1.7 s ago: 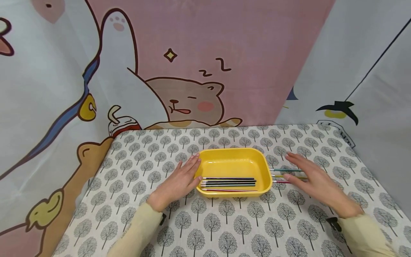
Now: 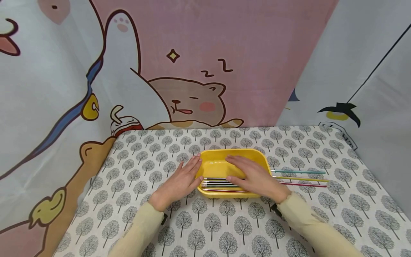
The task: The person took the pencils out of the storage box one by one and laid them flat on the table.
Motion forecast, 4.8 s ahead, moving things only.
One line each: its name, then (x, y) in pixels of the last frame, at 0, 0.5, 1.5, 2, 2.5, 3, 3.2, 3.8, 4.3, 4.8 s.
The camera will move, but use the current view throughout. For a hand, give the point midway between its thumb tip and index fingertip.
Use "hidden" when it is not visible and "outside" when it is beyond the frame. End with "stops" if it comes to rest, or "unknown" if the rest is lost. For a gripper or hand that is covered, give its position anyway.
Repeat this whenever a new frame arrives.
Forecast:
dark blue pencil: (224, 179) (224, 179) (224, 179) (227, 179) (228, 180) (229, 181) (231, 178) (235, 173) (240, 170) (247, 169)
right hand: (231, 168) (225, 171) (225, 179) (227, 181) (228, 183) (229, 182) (229, 180) (233, 175) (237, 172) (244, 171)

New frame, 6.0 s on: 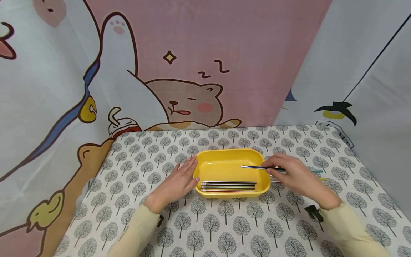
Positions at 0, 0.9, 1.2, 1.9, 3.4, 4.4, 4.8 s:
dark blue pencil: (270, 168) (290, 172) (296, 176) (301, 181) (300, 187) stops
right hand: (270, 170) (291, 174) (296, 177) (303, 183) (300, 190) stops

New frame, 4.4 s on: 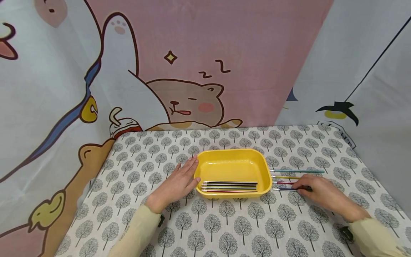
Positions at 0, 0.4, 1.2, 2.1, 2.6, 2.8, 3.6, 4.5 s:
right hand: (300, 191) (300, 191) (302, 184) (281, 171) (260, 171) (252, 171) (230, 172) (222, 180)

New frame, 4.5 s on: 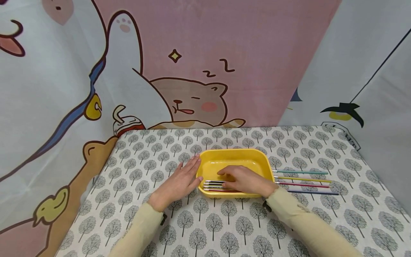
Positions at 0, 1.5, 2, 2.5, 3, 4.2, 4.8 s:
black pencil: (223, 182) (231, 184) (235, 177) (241, 170) (251, 166) (289, 172) (305, 181)
right hand: (224, 180) (230, 185) (230, 180) (235, 173) (245, 167) (283, 172) (298, 182)

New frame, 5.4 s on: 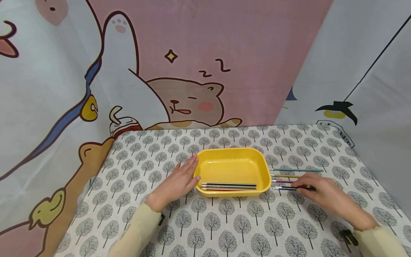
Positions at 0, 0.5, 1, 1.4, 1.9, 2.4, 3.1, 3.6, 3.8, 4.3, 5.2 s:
right hand: (300, 190) (299, 193) (299, 195) (298, 195) (298, 195) (298, 196) (298, 197) (301, 194) (301, 191) (297, 182) (261, 173)

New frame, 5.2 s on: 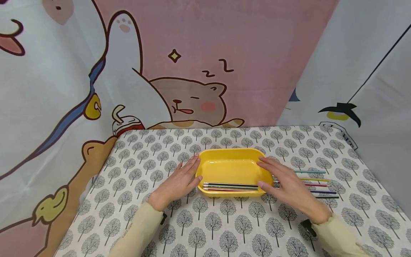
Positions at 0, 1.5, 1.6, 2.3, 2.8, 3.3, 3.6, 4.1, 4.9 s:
dark green-black pencil: (231, 184) (231, 184) (231, 184) (231, 184) (226, 186) (227, 186) (230, 180) (234, 175) (242, 174)
right hand: (263, 173) (223, 178) (224, 180) (225, 186) (228, 188) (228, 187) (227, 184) (230, 177) (239, 173)

